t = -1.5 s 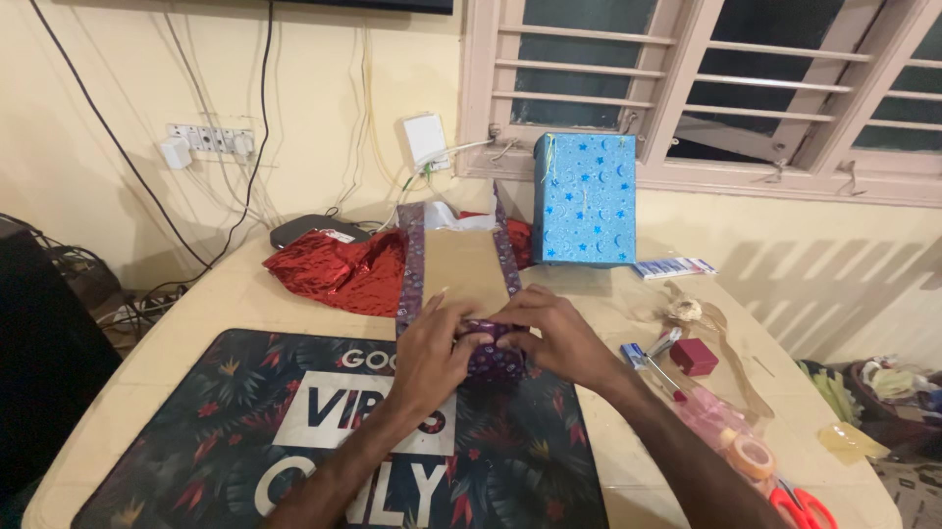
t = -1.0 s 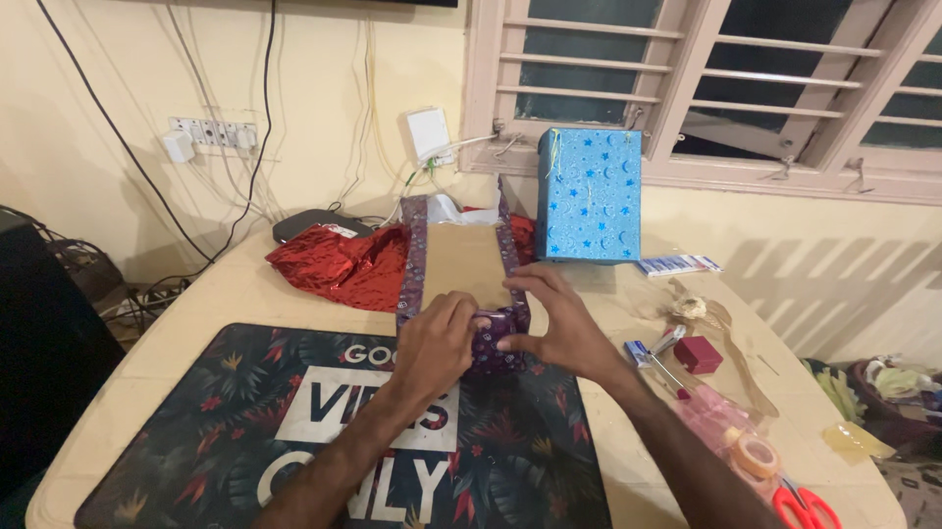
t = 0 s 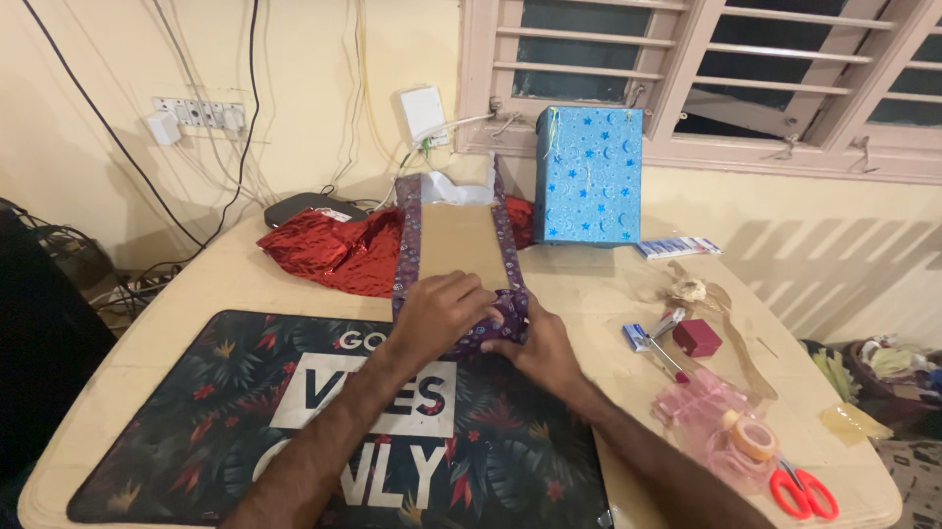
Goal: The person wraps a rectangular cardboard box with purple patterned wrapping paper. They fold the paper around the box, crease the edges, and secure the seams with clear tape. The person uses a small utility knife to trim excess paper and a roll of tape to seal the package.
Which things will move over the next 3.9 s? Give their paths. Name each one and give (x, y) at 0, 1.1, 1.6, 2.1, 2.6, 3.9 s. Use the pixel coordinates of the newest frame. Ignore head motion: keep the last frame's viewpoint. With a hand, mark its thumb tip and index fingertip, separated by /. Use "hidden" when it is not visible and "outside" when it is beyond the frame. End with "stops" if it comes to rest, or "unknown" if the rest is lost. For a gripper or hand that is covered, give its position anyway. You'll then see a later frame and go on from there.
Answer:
left hand: (498, 316)/(490, 302) (478, 321)/(477, 294) (475, 333)/(478, 311) (460, 301)/(463, 282) (458, 305)/(465, 283) (475, 337)/(473, 272)
right hand: (486, 348)/(510, 301) (485, 336)/(511, 296) (488, 339)/(516, 285) (476, 314)/(481, 280) (483, 303)/(488, 284) (481, 305)/(484, 270)

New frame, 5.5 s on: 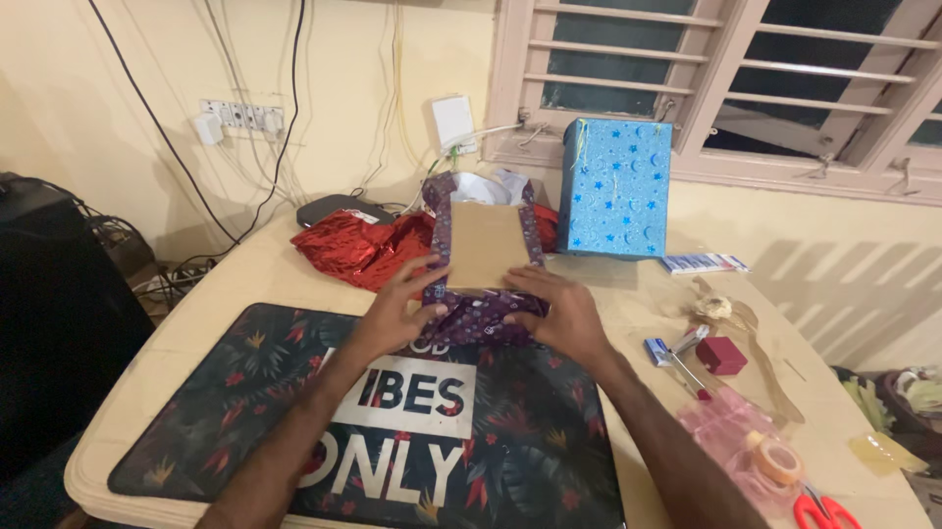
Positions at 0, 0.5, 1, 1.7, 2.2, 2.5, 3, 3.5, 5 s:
pink and silver stapler: (683, 363) (683, 363) (683, 363) (683, 363) (683, 363) (683, 363) (683, 363) (683, 363) (648, 285)
left hand: (444, 313)/(448, 268) (457, 326)/(451, 271) (453, 324)/(466, 274) (485, 328)/(480, 275) (495, 325)/(477, 280) (495, 313)/(483, 280) (506, 301)/(509, 271) (516, 306)/(515, 276) (522, 304)/(519, 274)
right hand: (509, 322)/(509, 278) (505, 352)/(502, 331) (510, 314)/(501, 293) (509, 301)/(517, 270) (509, 289)/(520, 269) (518, 286)/(523, 279) (522, 279)/(525, 272) (547, 299)/(527, 274) (659, 288)/(657, 274)

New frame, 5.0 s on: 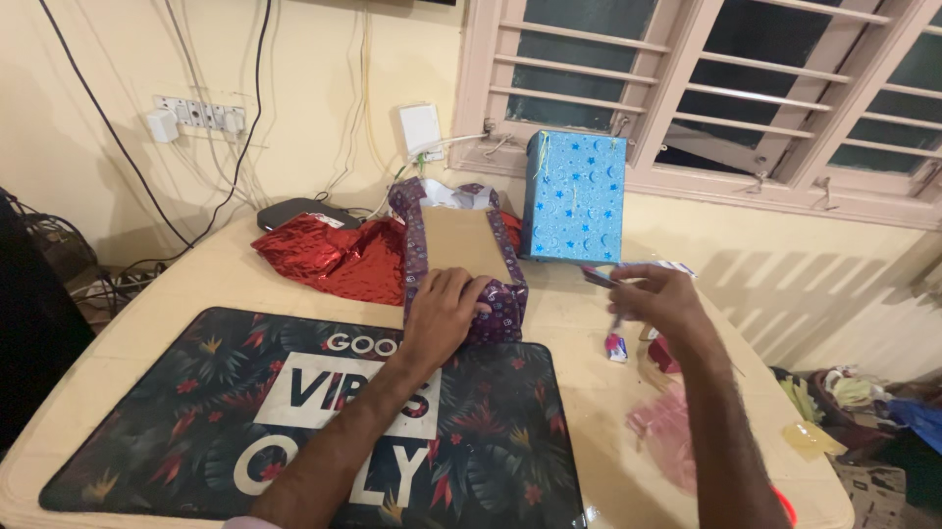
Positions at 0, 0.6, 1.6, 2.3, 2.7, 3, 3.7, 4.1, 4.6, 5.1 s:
pink and silver stapler: (608, 288) (514, 295) (493, 292) (491, 293) (555, 270) (573, 290) (532, 320) (542, 315) (536, 309) (555, 309)
left hand: (490, 305)/(487, 276) (475, 298)/(476, 279) (477, 299)/(470, 258) (475, 302)/(476, 273) (479, 303)/(476, 268) (491, 303)/(490, 272) (501, 308)/(504, 274) (504, 324)/(507, 275) (497, 309)/(507, 276) (497, 320)/(504, 273)
right hand: (617, 292)/(615, 279) (516, 311)/(506, 277) (498, 312)/(490, 280) (502, 303)/(491, 287) (541, 268)/(554, 235) (564, 280)/(560, 259) (520, 332)/(533, 277) (516, 323)/(523, 293) (513, 313)/(523, 295) (541, 322)/(536, 314)

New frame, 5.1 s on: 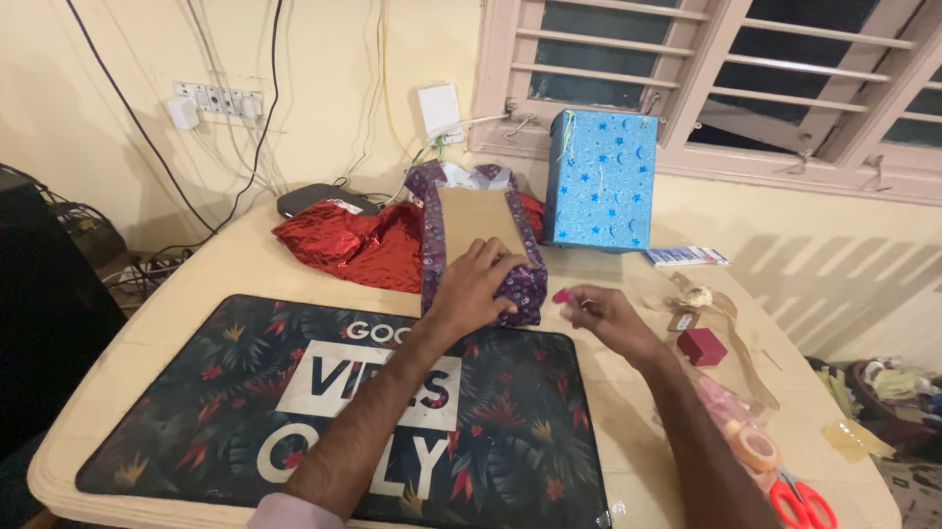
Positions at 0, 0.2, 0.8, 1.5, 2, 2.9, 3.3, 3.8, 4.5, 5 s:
pink and silver stapler: (578, 301) (591, 291) (569, 299) (529, 327) (528, 310) (520, 309) (516, 307) (520, 327) (554, 295) (575, 278)
left hand: (517, 312)/(525, 263) (515, 312)/(525, 264) (513, 318)/(514, 251) (496, 300)/(491, 258) (487, 294)/(494, 261) (479, 308)/(491, 261) (477, 292)/(488, 263) (477, 309)/(491, 257) (493, 299)/(489, 261) (516, 290)/(521, 258)
right hand: (563, 313)/(558, 305) (559, 294)/(560, 289) (540, 306)/(551, 289) (509, 341)/(509, 320) (501, 321)/(505, 312) (494, 312)/(531, 272) (491, 309)/(528, 279) (520, 345)/(550, 245) (552, 310)/(558, 290) (548, 287)/(567, 272)

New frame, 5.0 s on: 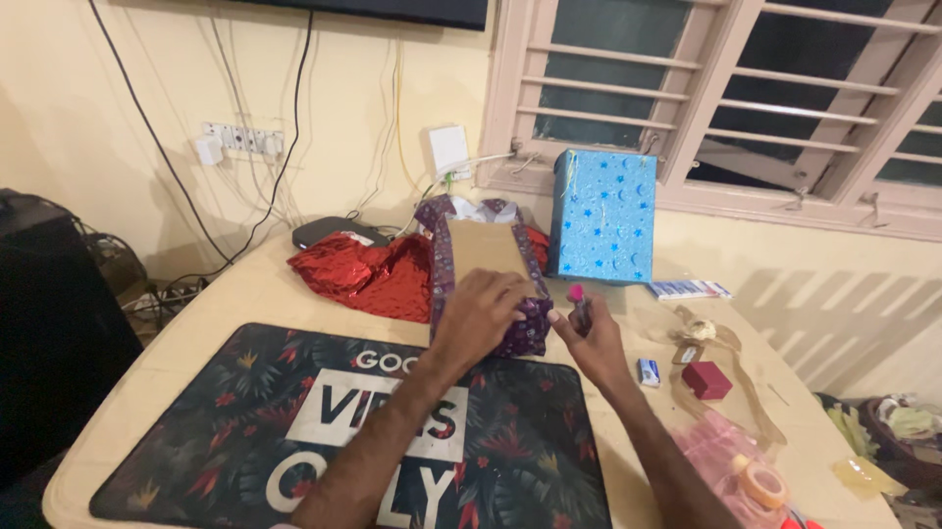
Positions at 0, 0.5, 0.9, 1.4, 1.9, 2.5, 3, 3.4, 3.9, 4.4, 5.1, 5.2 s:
pink and silver stapler: (580, 307) (571, 311) (592, 298) (585, 304) (564, 306) (555, 311) (570, 320) (581, 320) (616, 308) (603, 341) (620, 384) (620, 384)
left hand: (522, 318)/(527, 287) (528, 317)/(530, 299) (532, 318)/(537, 303) (532, 328)/(542, 297) (535, 322)/(536, 292) (534, 328)/(534, 297) (536, 326)/(536, 282) (539, 330)/(551, 297) (538, 331)/(543, 296) (529, 334)/(532, 283) (473, 338)/(436, 283) (476, 337)/(434, 283)
right hand: (553, 316)/(571, 302) (549, 309)/(548, 300) (550, 306)/(551, 303) (560, 298)/(572, 286) (557, 291)/(556, 303) (555, 293)/(552, 304) (558, 294)/(554, 305) (553, 295)/(560, 310) (600, 275)/(587, 291) (582, 346)/(587, 327) (540, 355)/(539, 322) (538, 346)/(539, 326)

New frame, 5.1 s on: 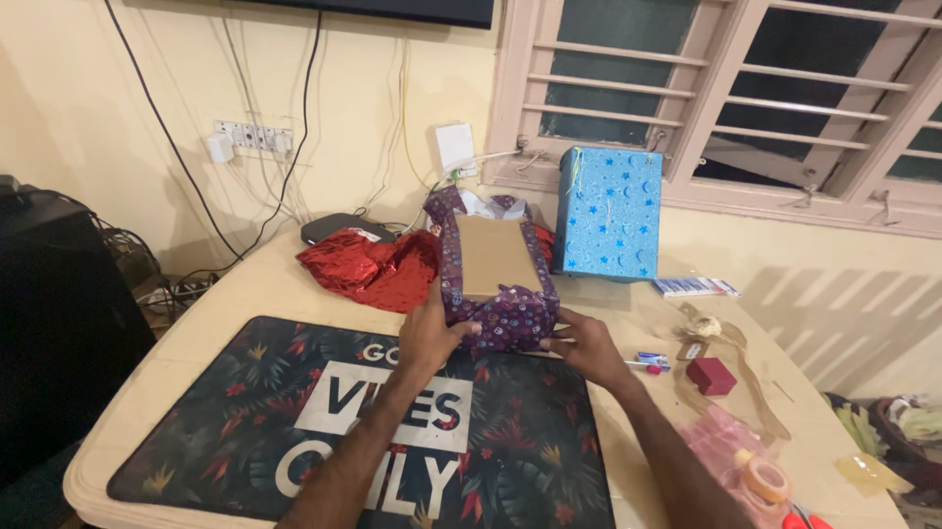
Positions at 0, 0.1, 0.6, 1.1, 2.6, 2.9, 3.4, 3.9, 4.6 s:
cardboard box in purple patterned wrapping paper: (495, 272) (496, 271) (497, 271) (496, 270) (481, 285) (469, 297) (464, 298) (448, 301) (496, 311)
left hand: (478, 327)/(441, 274) (480, 326)/(439, 274) (468, 348)/(445, 303) (465, 342)/(439, 324) (525, 368)/(487, 379) (589, 404)/(557, 364) (409, 320)/(413, 282) (429, 321)/(427, 310) (442, 287)/(432, 287)
right hand: (544, 344)/(543, 313) (542, 336)/(543, 317) (528, 359)/(546, 316) (521, 346)/(546, 321) (566, 329)/(556, 301) (599, 266)/(575, 267) (584, 301)/(579, 312) (557, 298)/(551, 279) (558, 317)/(564, 317)

